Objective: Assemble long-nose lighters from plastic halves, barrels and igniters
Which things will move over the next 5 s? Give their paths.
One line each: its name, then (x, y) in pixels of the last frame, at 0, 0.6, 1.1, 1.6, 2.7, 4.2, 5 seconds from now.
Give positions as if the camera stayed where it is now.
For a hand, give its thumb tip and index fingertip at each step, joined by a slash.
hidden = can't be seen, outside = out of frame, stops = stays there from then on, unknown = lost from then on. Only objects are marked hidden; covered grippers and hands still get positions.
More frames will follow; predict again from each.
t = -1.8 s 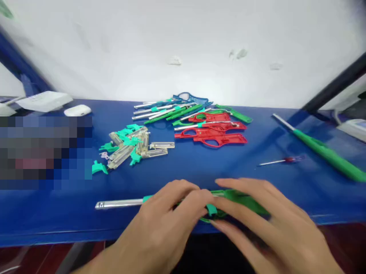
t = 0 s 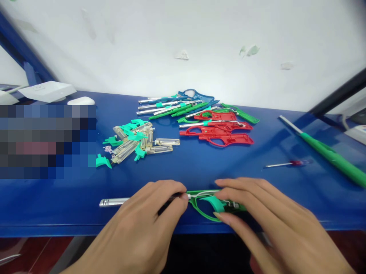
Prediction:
green lighter half with metal barrel: (198, 200) (197, 199) (197, 198) (197, 198) (196, 199) (198, 199) (207, 195)
left hand: (163, 207)/(190, 202) (162, 209)/(190, 205) (163, 209)/(187, 206) (165, 208)/(190, 204) (171, 205)/(189, 202) (182, 207)/(191, 211) (218, 199)/(223, 205)
right hand: (228, 211)/(217, 195) (227, 214)/(220, 193) (226, 206)/(218, 195) (220, 206)/(206, 191) (215, 200)/(201, 191) (209, 200)/(207, 193) (245, 208)/(238, 200)

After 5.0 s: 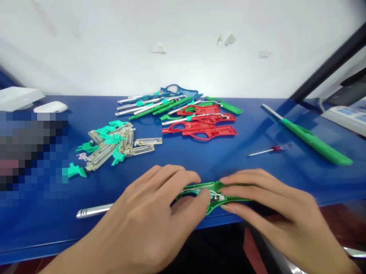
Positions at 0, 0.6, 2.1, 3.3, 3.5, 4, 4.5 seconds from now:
left hand: (194, 197)/(203, 202) (199, 185)/(203, 192) (177, 205)/(212, 198) (160, 206)/(169, 196) (156, 195)/(165, 188) (112, 168)/(128, 164) (59, 151)/(74, 148)
right hand: (226, 201)/(220, 194) (226, 202)/(221, 200) (227, 203)/(221, 200) (223, 202)/(218, 200) (222, 201)/(213, 190) (182, 154)/(170, 150) (150, 157)/(151, 149)

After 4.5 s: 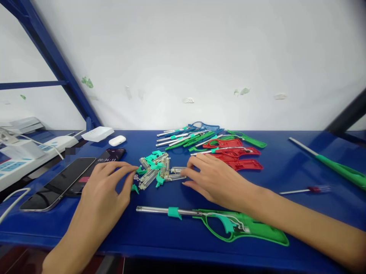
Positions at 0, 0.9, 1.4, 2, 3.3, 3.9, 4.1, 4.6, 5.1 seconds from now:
clear plastic gas tank: (175, 177) (184, 180) (185, 181) (184, 177) (224, 203) (221, 202) (221, 203) (221, 204) (216, 211)
tiny white valve nozzle: hidden hidden (137, 176) (134, 174) (200, 210) (194, 206) (194, 204) (201, 203) (197, 210)
left hand: (133, 172)/(138, 170) (136, 176)/(137, 179) (135, 173)/(136, 177) (132, 173)/(129, 176) (198, 203)/(201, 207) (194, 202)/(198, 209) (193, 199)/(197, 204) (198, 199)/(199, 206) (194, 198)/(184, 206)
right hand: (184, 183)/(185, 175) (188, 181)/(190, 174) (189, 180)/(191, 174) (189, 177)/(192, 172) (232, 202)/(219, 195) (228, 203)/(217, 197) (230, 204)/(219, 196) (232, 205)/(220, 198) (233, 210)/(216, 207)

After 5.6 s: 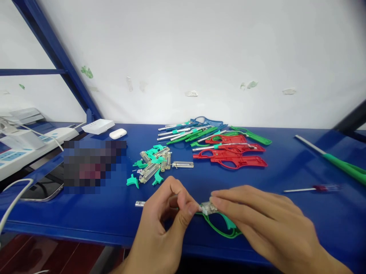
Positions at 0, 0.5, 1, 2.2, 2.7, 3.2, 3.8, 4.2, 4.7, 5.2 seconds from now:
clear plastic gas tank: (217, 208) (216, 208) (213, 209) (208, 209) (229, 202) (220, 203) (213, 207) (211, 209) (209, 209) (206, 208)
tiny white valve nozzle: (200, 208) (197, 210) (196, 208) (191, 208) (199, 197) (197, 199) (197, 207) (194, 208) (191, 208) (188, 206)
left hand: (195, 196)/(181, 215) (195, 194)/(190, 219) (202, 199)/(187, 223) (198, 200)/(171, 220) (202, 192)/(203, 204) (197, 191)/(196, 209) (197, 196)/(189, 219) (196, 195)/(186, 222) (199, 193)/(185, 219) (199, 188)/(184, 215)
right hand: (236, 205)/(211, 204) (230, 208)/(210, 208) (237, 209)/(208, 205) (221, 208)/(204, 212) (236, 203)/(220, 193) (227, 205)/(212, 196) (223, 207)/(207, 196) (223, 210)/(204, 198) (227, 216)/(201, 199) (222, 228)/(200, 199)

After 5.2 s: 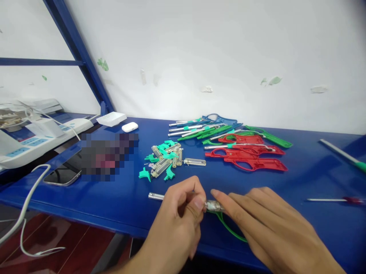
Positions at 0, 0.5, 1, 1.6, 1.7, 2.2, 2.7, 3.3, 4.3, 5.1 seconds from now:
green lighter half with metal barrel: (226, 216) (226, 216) (236, 215) (231, 216) (229, 215) (245, 219) (232, 217) (230, 216) (228, 215) (227, 214)
clear plastic gas tank: (221, 207) (222, 206) (314, 220) (294, 227) (294, 227) (302, 232) (296, 228) (294, 227) (286, 218) (284, 217)
left hand: (219, 187)/(200, 212) (213, 188)/(203, 213) (237, 209)/(257, 217) (236, 204)/(250, 225) (241, 202)/(246, 217) (256, 203)/(269, 222) (235, 196)/(241, 210) (247, 198)/(251, 208) (249, 202)/(262, 211) (250, 201)/(264, 214)
right hand: (239, 230)/(215, 198) (240, 208)/(216, 196) (318, 228)/(304, 213) (305, 242)/(283, 218) (306, 242)/(283, 218) (302, 245)/(285, 225) (297, 242)/(278, 224) (300, 243)/(281, 223) (294, 226)/(278, 212) (295, 225)/(275, 209)

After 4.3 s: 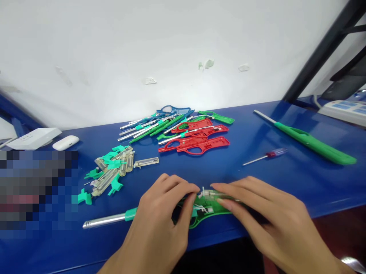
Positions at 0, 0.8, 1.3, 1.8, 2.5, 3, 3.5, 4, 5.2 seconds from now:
left hand: (190, 191)/(202, 196) (191, 190)/(203, 198) (190, 191)/(202, 197) (189, 191)/(198, 201) (191, 191)/(199, 203) (190, 192)/(199, 203) (189, 191)/(199, 201) (191, 192)/(199, 203) (176, 202)/(185, 210)
right hand: (227, 199)/(214, 191) (228, 198)/(212, 189) (227, 197)/(212, 189) (232, 196)/(212, 189) (231, 199)/(212, 190) (236, 197)/(212, 190) (231, 197)/(212, 190) (234, 196)/(212, 193) (225, 200)/(210, 192)

